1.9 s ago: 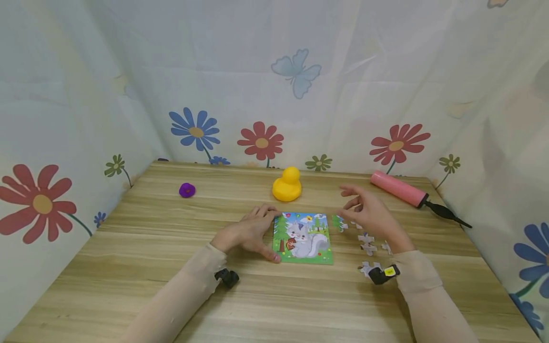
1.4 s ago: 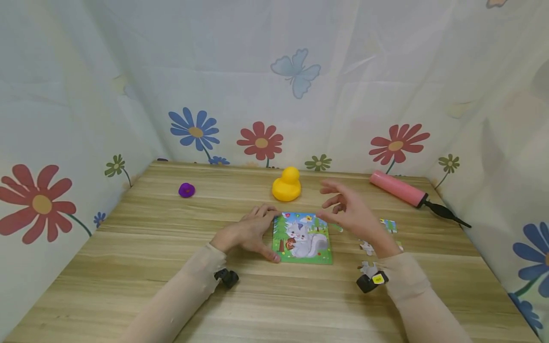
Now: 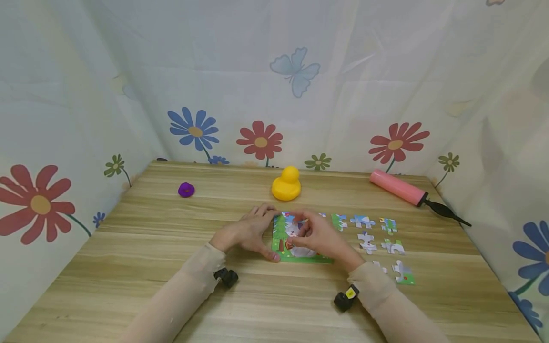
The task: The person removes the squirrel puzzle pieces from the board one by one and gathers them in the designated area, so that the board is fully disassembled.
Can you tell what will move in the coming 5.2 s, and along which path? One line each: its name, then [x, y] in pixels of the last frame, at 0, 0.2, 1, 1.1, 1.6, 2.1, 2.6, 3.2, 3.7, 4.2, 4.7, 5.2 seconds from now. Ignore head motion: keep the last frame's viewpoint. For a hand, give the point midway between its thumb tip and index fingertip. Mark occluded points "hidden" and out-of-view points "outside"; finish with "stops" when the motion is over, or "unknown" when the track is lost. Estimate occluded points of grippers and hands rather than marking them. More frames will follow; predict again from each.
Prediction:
puzzle piece with green tree and squirrel face: [285, 234] [285, 234] [287, 234] [287, 234] [287, 233] [287, 234] [288, 233] [290, 228] [309, 209] [337, 206] [346, 223] [344, 238]
right hand: [282, 225] [281, 229] [277, 233] [277, 234] [277, 234] [278, 232] [279, 232] [281, 226] [298, 208] [324, 205] [335, 223] [332, 237]

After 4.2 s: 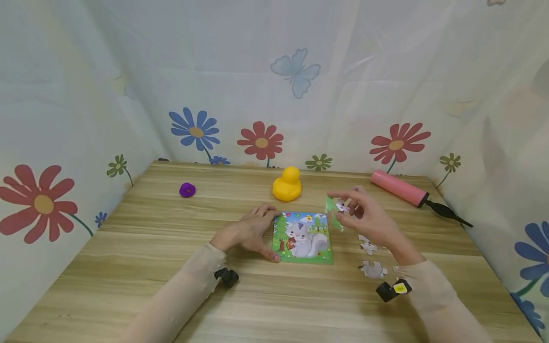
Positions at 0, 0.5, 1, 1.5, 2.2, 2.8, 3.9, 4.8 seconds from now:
puzzle piece with green tree and squirrel face: [337, 207] [346, 224] [344, 238] stops
right hand: [324, 205] [335, 223] [332, 237] [332, 239] [334, 234] [327, 205] [293, 216] [283, 243]

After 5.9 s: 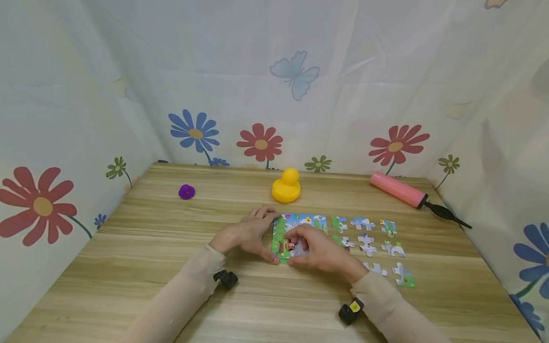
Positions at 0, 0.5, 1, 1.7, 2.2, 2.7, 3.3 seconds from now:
corner puzzle piece with grass and acorn: [287, 250] [289, 245] [314, 219] [344, 209] [350, 232] [345, 261] [344, 266]
right hand: [281, 247] [284, 240] [304, 217] [337, 208] [343, 231] [337, 259] [335, 264]

